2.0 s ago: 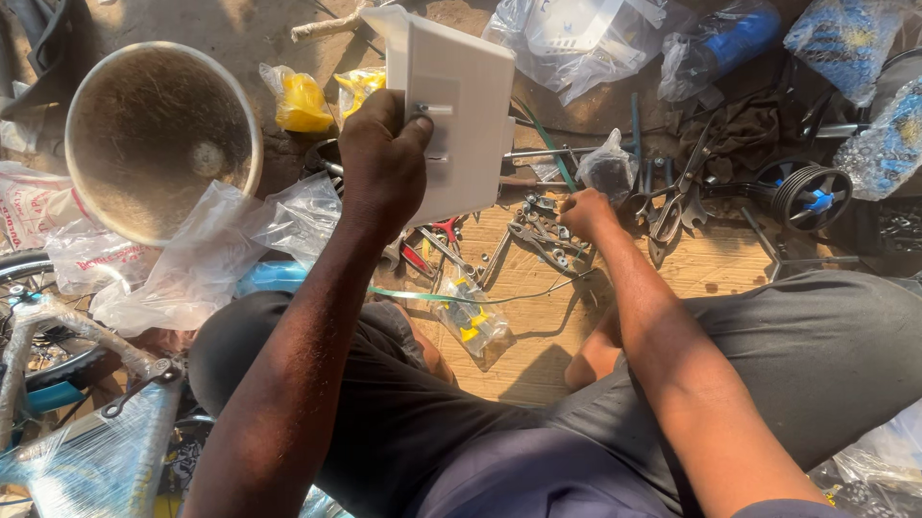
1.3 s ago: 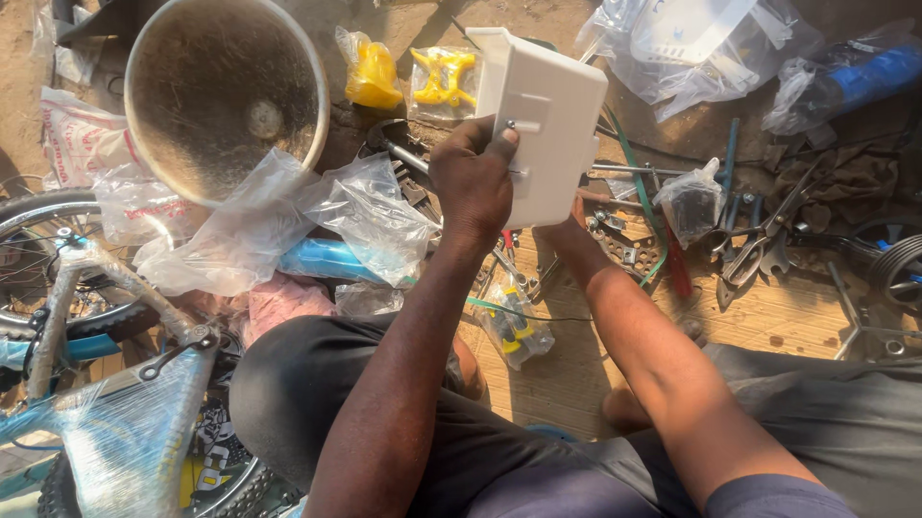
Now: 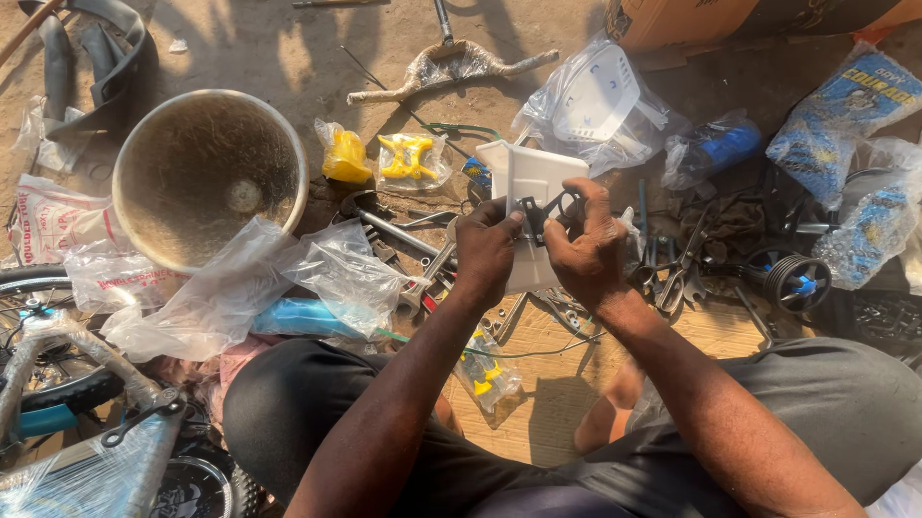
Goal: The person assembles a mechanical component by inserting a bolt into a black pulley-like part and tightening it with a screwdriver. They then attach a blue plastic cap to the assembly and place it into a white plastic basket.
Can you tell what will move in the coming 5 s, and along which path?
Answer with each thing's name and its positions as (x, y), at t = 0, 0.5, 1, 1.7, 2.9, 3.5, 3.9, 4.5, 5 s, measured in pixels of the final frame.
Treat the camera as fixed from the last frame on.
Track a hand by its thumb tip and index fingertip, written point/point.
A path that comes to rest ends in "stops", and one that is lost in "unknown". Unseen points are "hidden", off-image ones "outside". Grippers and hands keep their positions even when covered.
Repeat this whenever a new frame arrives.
white plastic basket: (533, 213) (529, 212) (528, 207) (520, 205) (512, 229) (519, 207) (515, 211) (546, 229) (557, 247)
black metal ring bracket: (547, 216) (534, 218) (532, 213) (520, 214) (519, 236) (527, 219) (526, 227) (544, 237) (559, 237)
left hand: (519, 212)/(523, 204) (509, 214)/(518, 203) (507, 209)/(519, 198) (523, 221)/(523, 204) (503, 206)/(506, 229) (523, 229)/(523, 209) (512, 218)/(521, 210) (526, 239)/(533, 211) (538, 245)/(548, 222)
right hand: (556, 219)/(571, 179) (540, 221)/(549, 185) (538, 222)/(555, 186) (538, 219)/(533, 218) (528, 236)/(523, 237) (531, 229)/(526, 229) (529, 231)/(533, 222) (604, 199)/(589, 185) (581, 217)/(566, 191)

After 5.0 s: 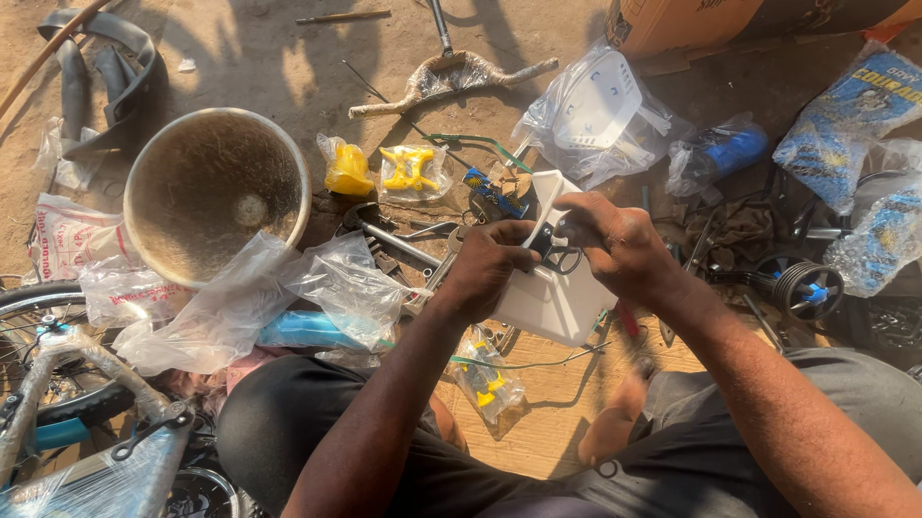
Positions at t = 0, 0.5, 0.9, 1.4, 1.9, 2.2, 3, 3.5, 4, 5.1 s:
white plastic basket: (555, 262) (557, 261) (551, 258) (556, 250) (558, 241) (563, 240) (564, 238) (559, 229) (556, 227) (439, 257)
black metal ring bracket: (556, 252) (564, 254) (565, 265) (565, 265) (567, 264) (569, 257) (577, 251) (574, 245) (570, 242) (491, 271)
left hand: (535, 260)/(545, 236) (540, 256)/(548, 235) (539, 260)/(548, 241) (539, 258)/(547, 238) (539, 255)/(547, 233) (543, 247)/(551, 224) (544, 246)/(552, 223) (538, 237)/(547, 215) (539, 235)/(549, 211) (471, 267)/(461, 258)
right hand: (577, 232)/(562, 206) (567, 241)/(554, 229) (555, 251)/(550, 236) (563, 248)/(552, 230) (557, 249)/(548, 227) (547, 236)/(566, 212) (550, 237)/(568, 214) (551, 225)/(560, 210) (538, 215)/(557, 201) (517, 320)/(512, 315)

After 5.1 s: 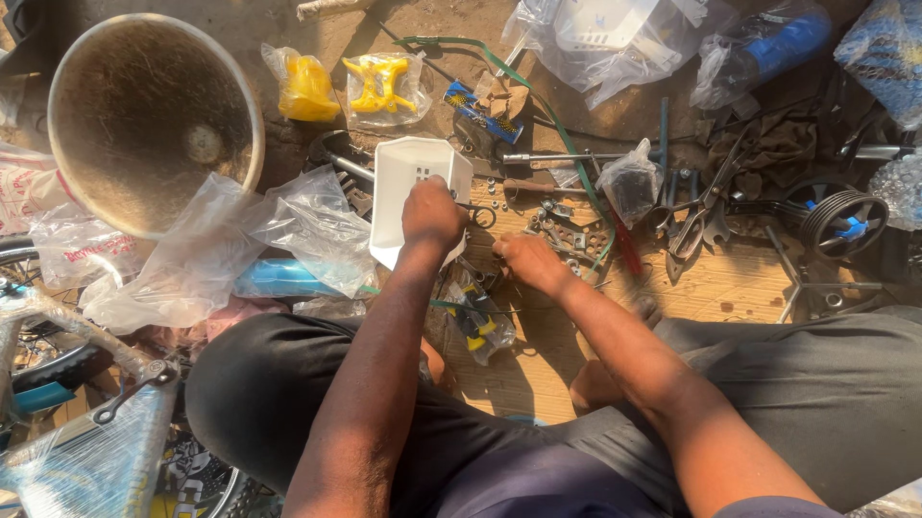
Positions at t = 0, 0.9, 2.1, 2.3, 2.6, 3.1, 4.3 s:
white plastic basket: (418, 201) (417, 201) (477, 219) (481, 212) (478, 209) (484, 207) (500, 192)
small silver nut: hidden hidden (565, 168) (565, 173) (550, 177) (544, 178) hidden
left hand: (454, 210)/(443, 201) (453, 212)/(450, 209) (522, 182)/(521, 198) (553, 182)/(565, 188) (538, 181)/(546, 182) (530, 167)/(541, 190) (530, 206)/(520, 208)
right hand: (509, 263)/(503, 257) (539, 214)/(532, 210) (568, 181)/(565, 161) (567, 186)/(563, 166) (551, 188)/(545, 170) (546, 190)/(540, 172) (693, 162)/(696, 150)

